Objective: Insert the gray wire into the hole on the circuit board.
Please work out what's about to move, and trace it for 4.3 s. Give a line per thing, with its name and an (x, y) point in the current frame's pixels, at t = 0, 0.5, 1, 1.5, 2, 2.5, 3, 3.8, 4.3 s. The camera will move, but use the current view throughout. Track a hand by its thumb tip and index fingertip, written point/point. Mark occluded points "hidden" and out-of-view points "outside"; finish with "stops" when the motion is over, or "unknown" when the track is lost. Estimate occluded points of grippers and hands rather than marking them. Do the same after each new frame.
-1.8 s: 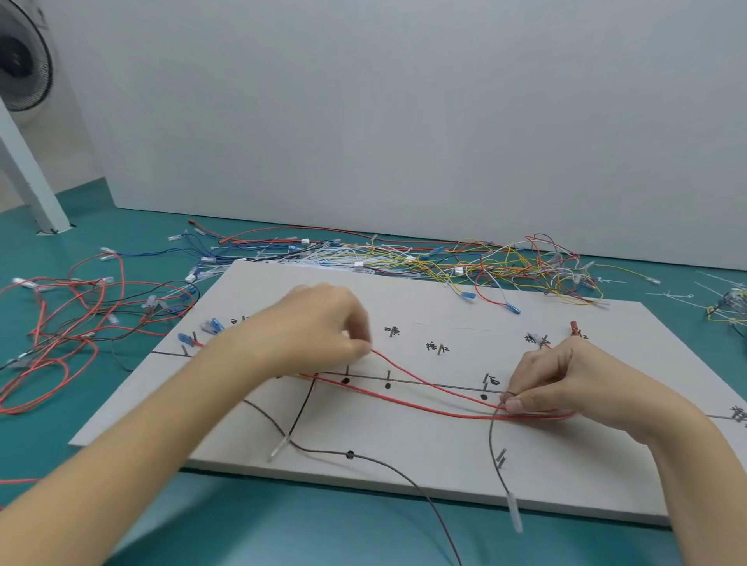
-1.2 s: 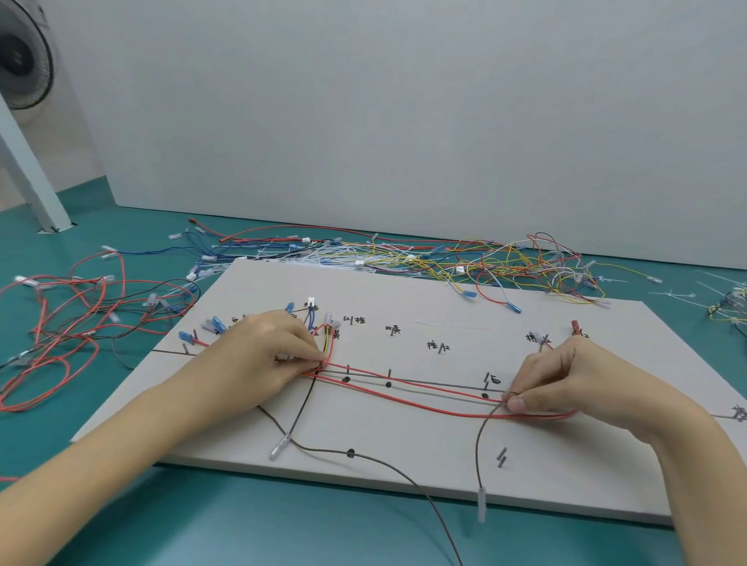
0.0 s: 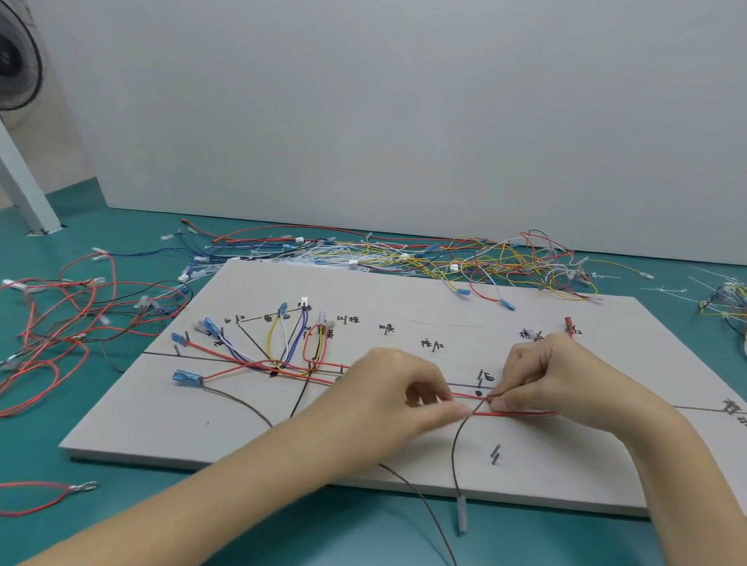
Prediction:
gray and red wire with clear terminals: (487, 398) (486, 398) (484, 396) (483, 369) (483, 373) (479, 378) (470, 385) (473, 383) (490, 376)
left hand: (472, 412)/(455, 408) (487, 398)/(456, 399) (323, 364)/(322, 363) (324, 368)/(319, 366) (343, 337)/(342, 344) (327, 374)/(318, 359) (486, 401)/(446, 397) (456, 374)/(435, 395) (447, 373)/(416, 401)
right hand: (487, 410)/(485, 398) (485, 409)/(484, 396) (484, 408)/(485, 399) (477, 383)/(480, 384) (475, 392)/(478, 383) (477, 396)/(488, 390) (471, 398)/(480, 396) (480, 335)/(494, 347) (565, 318)/(578, 327)

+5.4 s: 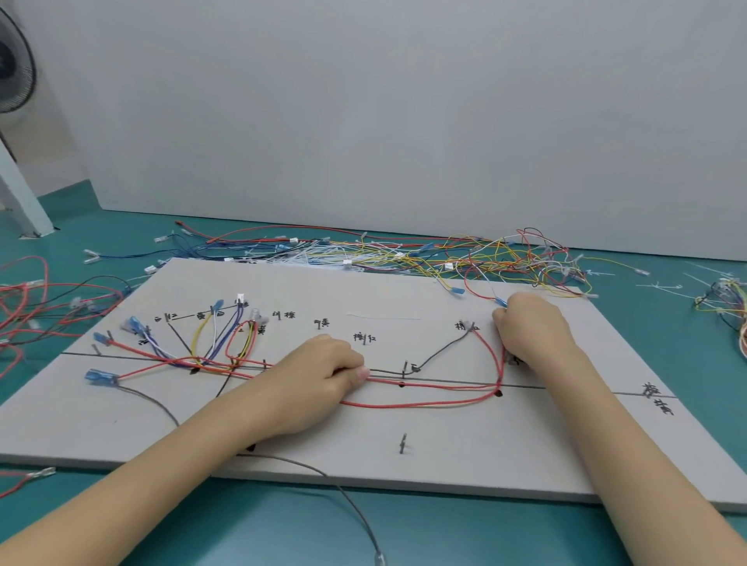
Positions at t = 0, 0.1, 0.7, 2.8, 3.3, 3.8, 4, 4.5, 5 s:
white wiring board: (368, 379) (368, 380) (363, 373) (363, 373) (363, 373) (363, 373) (363, 373) (362, 375) (447, 392)
gray and red wire with clear terminals: (418, 368) (419, 369) (459, 371) (484, 380) (552, 385) (631, 390) stops
left hand: (366, 363)/(332, 382) (369, 365)/(336, 388) (481, 436)/(439, 462) unknown
right hand: (507, 308)/(512, 317) (507, 308)/(517, 323) (444, 394)/(459, 417) (436, 320)/(428, 320) (461, 302)/(445, 305) (454, 303)/(466, 326) (387, 350)/(427, 372) (400, 358)/(425, 369) (487, 376)/(508, 400)

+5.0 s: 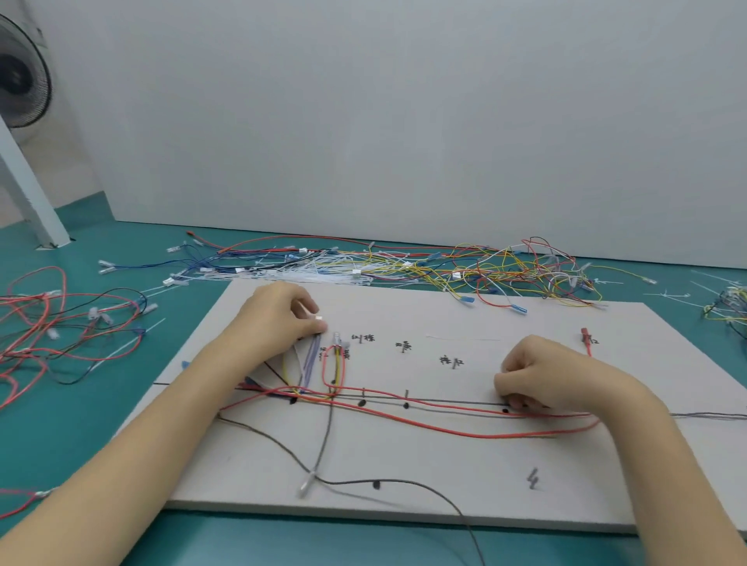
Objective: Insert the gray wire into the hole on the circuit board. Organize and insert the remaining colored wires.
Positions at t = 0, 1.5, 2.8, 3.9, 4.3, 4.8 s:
white wiring board: (458, 400) (499, 397) stops
multicolored wire bundle with white connector: hidden (461, 277) (508, 261) (484, 293) (500, 302) (496, 280)
left hand: (326, 321)/(316, 314) (378, 235)/(376, 247) (399, 260)/(398, 249) (431, 297)/(418, 308) (392, 256)/(375, 275) (375, 243)/(373, 243)
right hand: (496, 384)/(518, 409) (493, 297)/(486, 298) (478, 231)/(417, 249) (516, 261)/(498, 240) (496, 263)/(469, 275) (467, 253)/(446, 268)

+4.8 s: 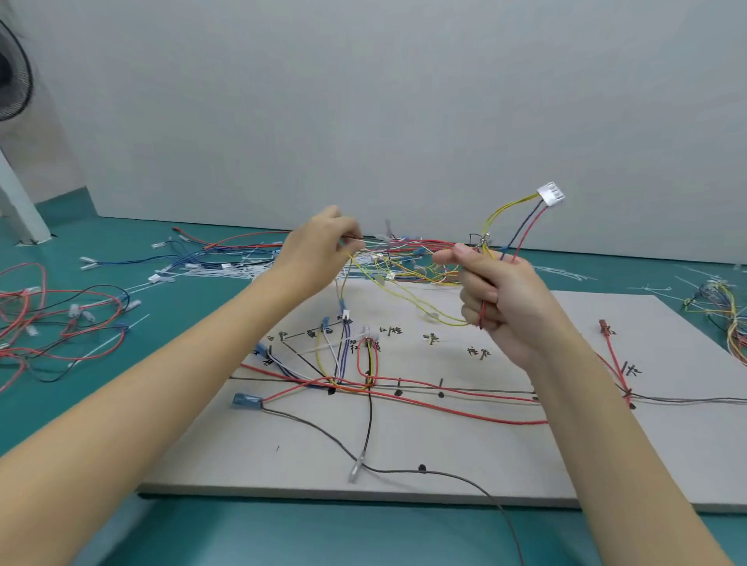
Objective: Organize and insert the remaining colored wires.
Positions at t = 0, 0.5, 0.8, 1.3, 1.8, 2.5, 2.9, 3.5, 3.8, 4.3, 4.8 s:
multicolored wire bundle with white connector: (481, 274) (488, 287) (494, 285) (484, 315) (420, 315) (496, 312) (497, 314) (508, 321) (522, 315) (527, 314) (534, 313)
left hand: (362, 238)/(360, 238) (341, 249)/(341, 238) (348, 237)/(347, 236) (371, 260)/(375, 257) (406, 268)/(419, 252) (363, 240)/(373, 243) (400, 281)/(416, 265) (354, 196)/(369, 221) (305, 215)/(330, 223) (340, 192)/(359, 193) (399, 268)/(400, 248)
right hand: (451, 247)/(430, 262) (485, 249)/(472, 261) (495, 253)/(487, 262) (461, 268)/(477, 277) (368, 289)/(378, 310) (483, 260)/(459, 261) (491, 264)/(482, 277) (483, 289)/(470, 309) (531, 262)/(517, 273) (542, 260)/(536, 268) (548, 245)/(549, 242)

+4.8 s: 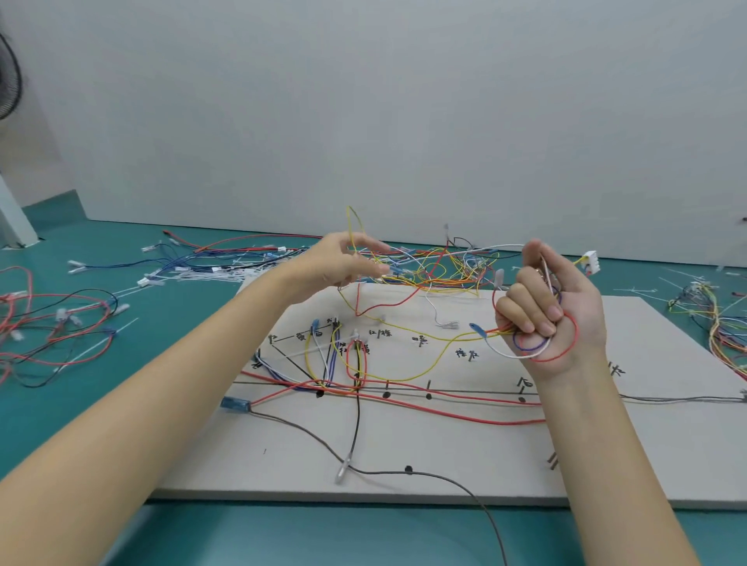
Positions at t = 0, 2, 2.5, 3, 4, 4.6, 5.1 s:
multicolored wire bundle with white connector: (519, 315) (514, 317) (526, 316) (537, 315) (462, 322) (531, 302) (447, 312)
left hand: (388, 271)/(389, 251) (377, 276)/(349, 206) (356, 240)/(312, 220) (408, 348)/(396, 341) (400, 254)/(380, 269) (367, 253)/(366, 255) (431, 273)/(436, 260)
right hand: (532, 248)/(532, 245) (529, 270)/(542, 289) unknown

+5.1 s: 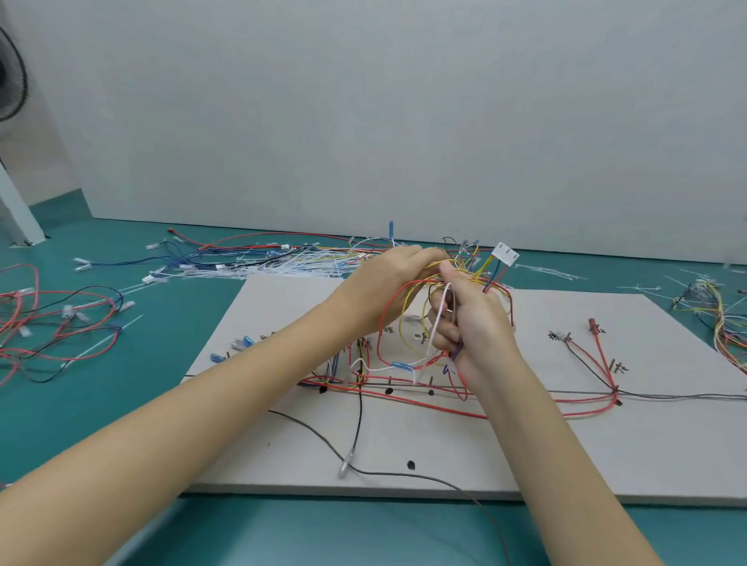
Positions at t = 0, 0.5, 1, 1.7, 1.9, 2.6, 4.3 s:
multicolored wire bundle with white connector: (449, 309) (481, 309) (492, 308) (486, 322) (478, 330) (423, 375) (423, 376)
left hand: (433, 270)/(439, 257) (424, 265)/(408, 284) (383, 240)/(401, 266) (328, 179)/(359, 188) (384, 206)/(410, 229) (417, 270)/(415, 280) (358, 272)/(355, 280)
right hand: (440, 265)/(441, 295) (491, 243)/(477, 260) (489, 245)/(508, 273) (478, 258)/(507, 298) (454, 289)/(498, 320) (379, 364)/(430, 388) (382, 332)/(367, 364)

